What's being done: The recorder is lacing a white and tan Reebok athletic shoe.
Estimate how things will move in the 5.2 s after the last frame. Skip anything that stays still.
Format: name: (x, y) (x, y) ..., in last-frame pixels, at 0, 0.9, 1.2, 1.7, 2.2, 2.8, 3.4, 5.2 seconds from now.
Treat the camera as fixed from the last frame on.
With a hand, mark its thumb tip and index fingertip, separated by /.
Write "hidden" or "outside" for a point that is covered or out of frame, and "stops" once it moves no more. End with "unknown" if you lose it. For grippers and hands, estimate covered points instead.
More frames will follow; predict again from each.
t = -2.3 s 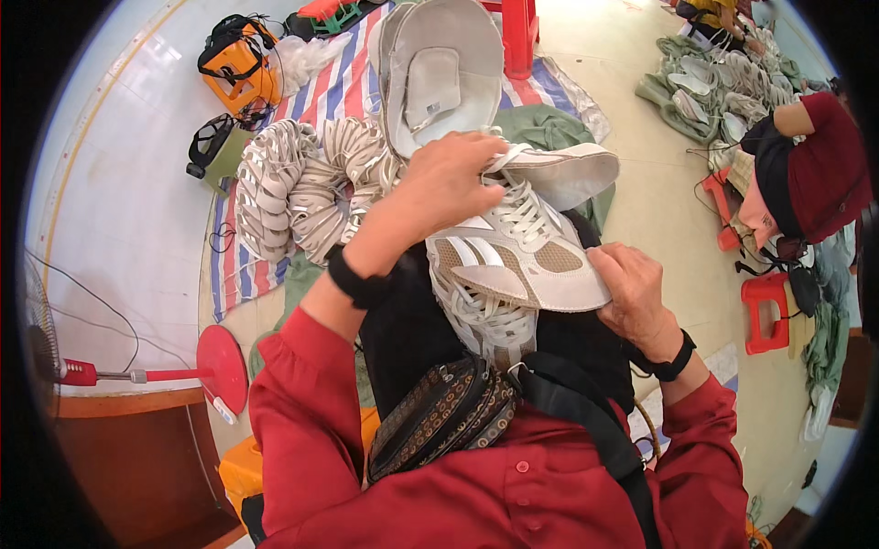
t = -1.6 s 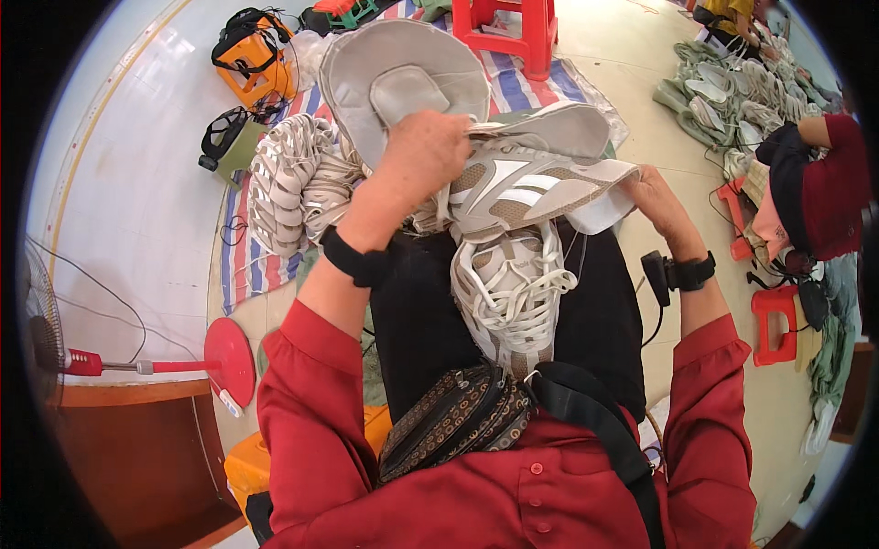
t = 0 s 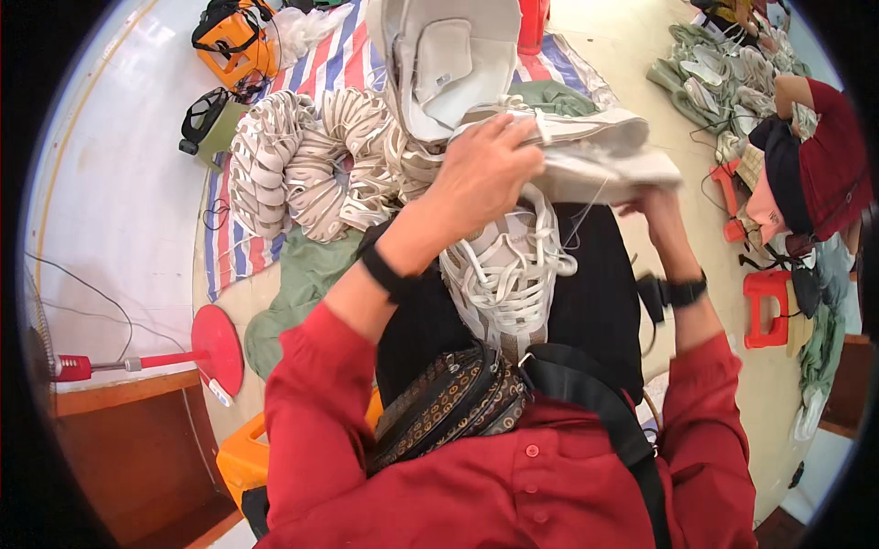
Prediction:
bunch of white and tan shoe uppers: (577, 158) (547, 158) stops
white shoelace: (512, 277) (512, 277) (511, 273) (509, 274) (498, 275) (501, 282) (493, 294) (530, 257)
left hand: (523, 163)/(525, 153) (473, 272)/(483, 250) (483, 292)/(486, 271) (473, 293)/(477, 284) (457, 276)/(451, 266) (451, 293)/(446, 288) (450, 356)/(444, 350) (480, 289)/(488, 268)
right hand: (626, 179)/(614, 172) (594, 266)/(592, 255) (551, 294)/(544, 277) (556, 288)/(552, 271) (548, 290)/(547, 277) (546, 302)/(548, 295) (562, 283)/(558, 273) (547, 285)/(538, 264)

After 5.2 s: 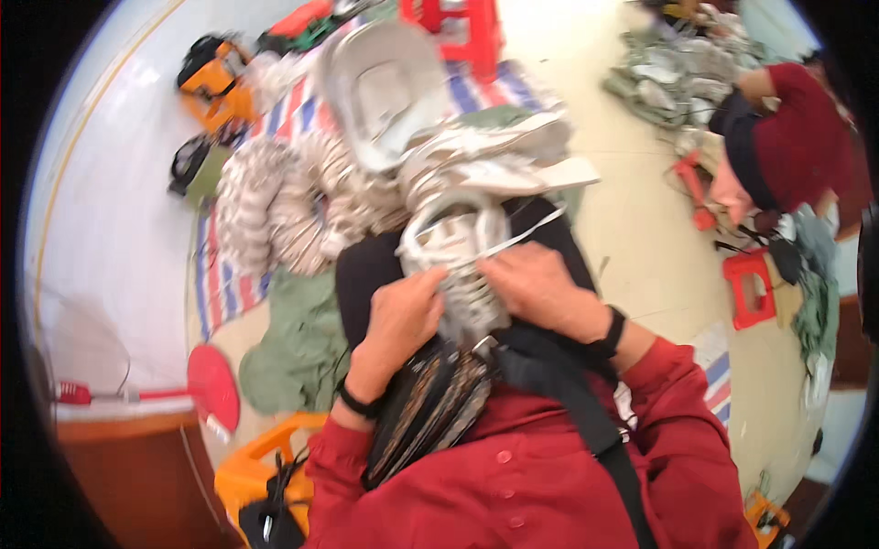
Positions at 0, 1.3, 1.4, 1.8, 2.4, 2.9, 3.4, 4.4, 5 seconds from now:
white shoelace: (478, 261) (444, 285) (444, 290) (460, 286) (459, 301) (456, 286) (456, 276) (456, 279) (452, 292)
left hand: (438, 296)/(442, 275) (374, 339)/(371, 333) (358, 350)/(355, 347) (313, 378)/(309, 381) (324, 415)/(326, 418) (406, 330)/(413, 314) (434, 300)/(438, 280) (440, 304)/(430, 298) (426, 338)/(416, 334)
right hand: (499, 285)/(486, 266) (493, 307)/(489, 291) (511, 313)/(509, 302) (630, 336)/(633, 332) (630, 373)/(633, 374) (542, 293)/(532, 287) (492, 289)/(479, 268) (486, 286)/(480, 275) (482, 284)/(481, 275)

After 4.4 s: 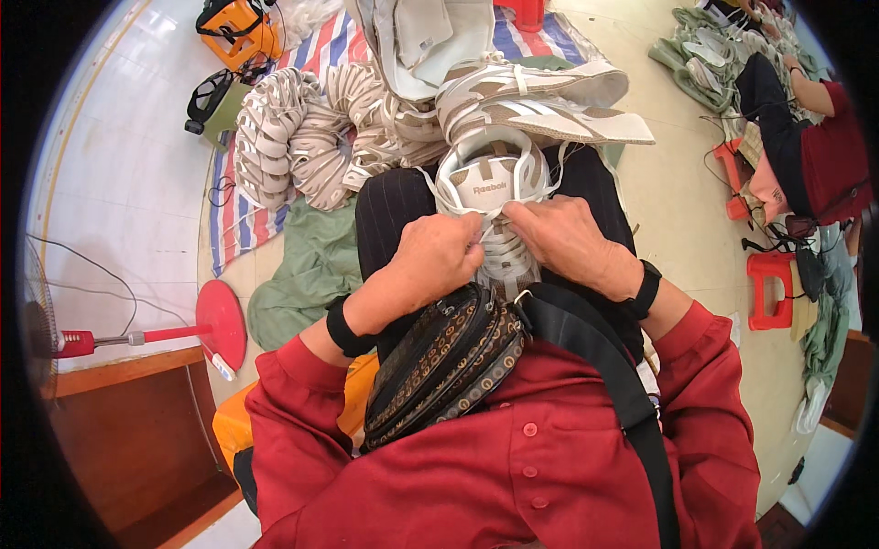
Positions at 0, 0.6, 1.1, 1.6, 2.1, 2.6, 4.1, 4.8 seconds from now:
white shoelace: (497, 220) (494, 232) (474, 241) (445, 243) (491, 228) (503, 231) (512, 238) (500, 241)
left hand: (478, 244)/(467, 237) (460, 279)/(450, 273) (361, 389)/(343, 383) (238, 330)/(231, 313) (430, 280)/(452, 244) (471, 256)/(488, 224) (480, 245)/(483, 227) (467, 270)/(462, 259)
right hand: (528, 232)/(524, 219) (526, 229)/(526, 219) (527, 227)/(524, 219) (531, 225)/(533, 217) (531, 229)/(532, 221) (531, 245)/(535, 229) (598, 248)/(589, 235) (535, 247)/(526, 230)

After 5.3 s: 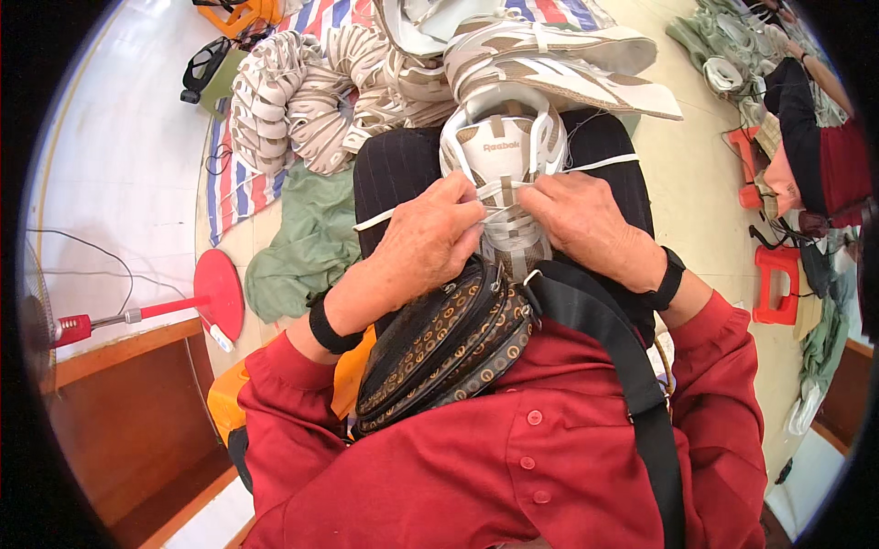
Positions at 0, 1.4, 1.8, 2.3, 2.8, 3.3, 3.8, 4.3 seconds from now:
left hand: (473, 230)/(476, 218) (247, 262)/(241, 279) (207, 256)/(200, 275) (132, 312)/(153, 337) (230, 175)/(233, 150) (301, 193)/(309, 175) (481, 229)/(495, 201) (483, 217)/(484, 201)
right hand: (542, 214)/(534, 202) (780, 292)/(775, 297) (781, 241)/(774, 251) (789, 215)/(782, 207) (743, 196)/(746, 178) (598, 227)/(590, 202) (579, 209)/(569, 195) (533, 221)/(532, 206)

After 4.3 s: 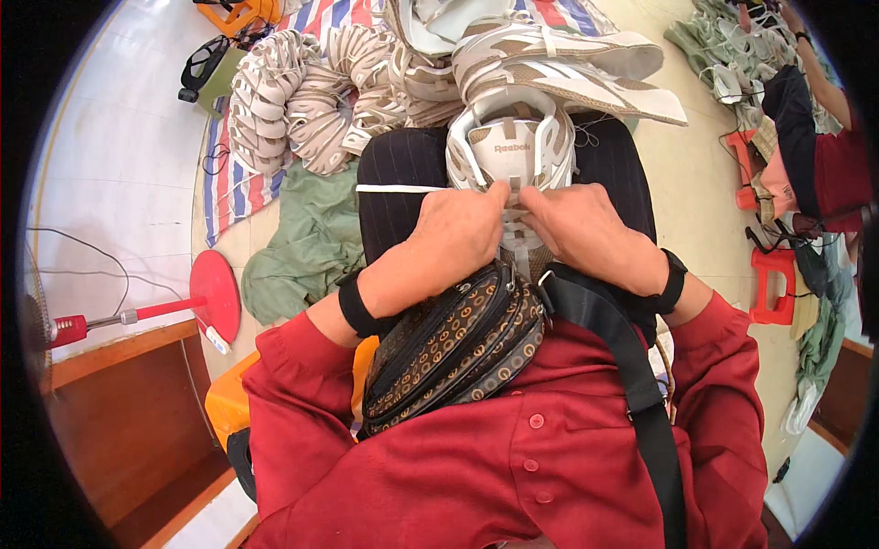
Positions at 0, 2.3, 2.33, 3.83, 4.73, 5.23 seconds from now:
white and tan Reebok shoe upper: (514, 176) (514, 181) (513, 180) (507, 193) (517, 181) (517, 181)
white shoelace: (516, 215) (520, 220) (520, 219) (514, 233) (531, 232) (525, 234)
left hand: (490, 217)/(490, 202) (470, 234)/(480, 220) (477, 232)/(488, 219) (484, 259)/(471, 254) (205, 219)/(210, 235) (182, 214)/(188, 230)
right hand: (539, 222)/(538, 207) (566, 257)/(559, 246) (563, 253)/(556, 242) (556, 276)/(570, 264) (818, 249)/(807, 260) (805, 247)/(799, 252)

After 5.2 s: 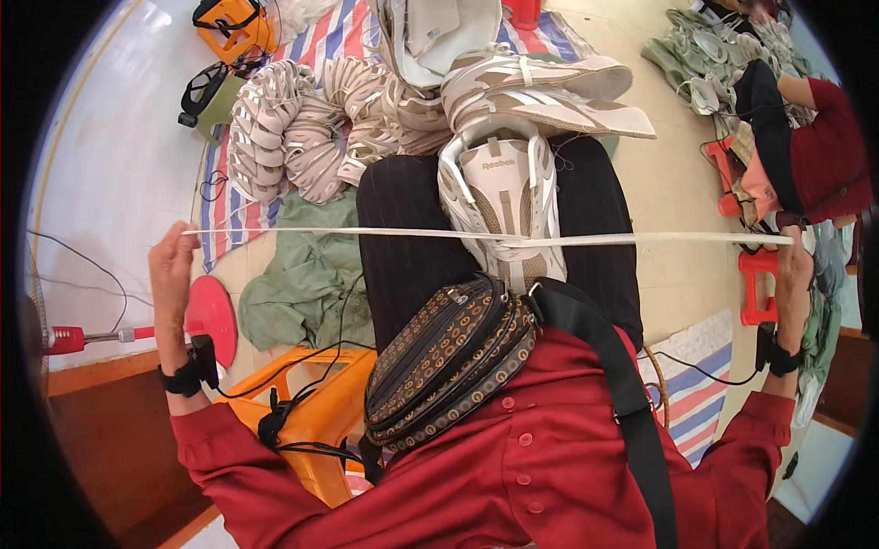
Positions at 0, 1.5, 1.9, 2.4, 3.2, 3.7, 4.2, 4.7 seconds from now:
white and tan Reebok shoe upper: (501, 200) (500, 209) (503, 208) (501, 207) (512, 218) (508, 217) (512, 205) (512, 205)
white shoelace: (511, 243) (521, 222) stops
left hand: (189, 230)/(193, 247) (457, 154)/(461, 140) (446, 157)/(454, 143) (458, 138)/(466, 142) (449, 131)/(459, 141) (436, 146)/(437, 153) (425, 260)/(426, 238) (423, 233)/(424, 213)
right hand: (783, 236)/(779, 241) (509, 133)/(505, 118) (539, 143)/(533, 122) (520, 183)/(534, 132) (509, 138)/(494, 117) (507, 152)/(496, 133) (578, 234)/(572, 215) (551, 235)/(546, 228)

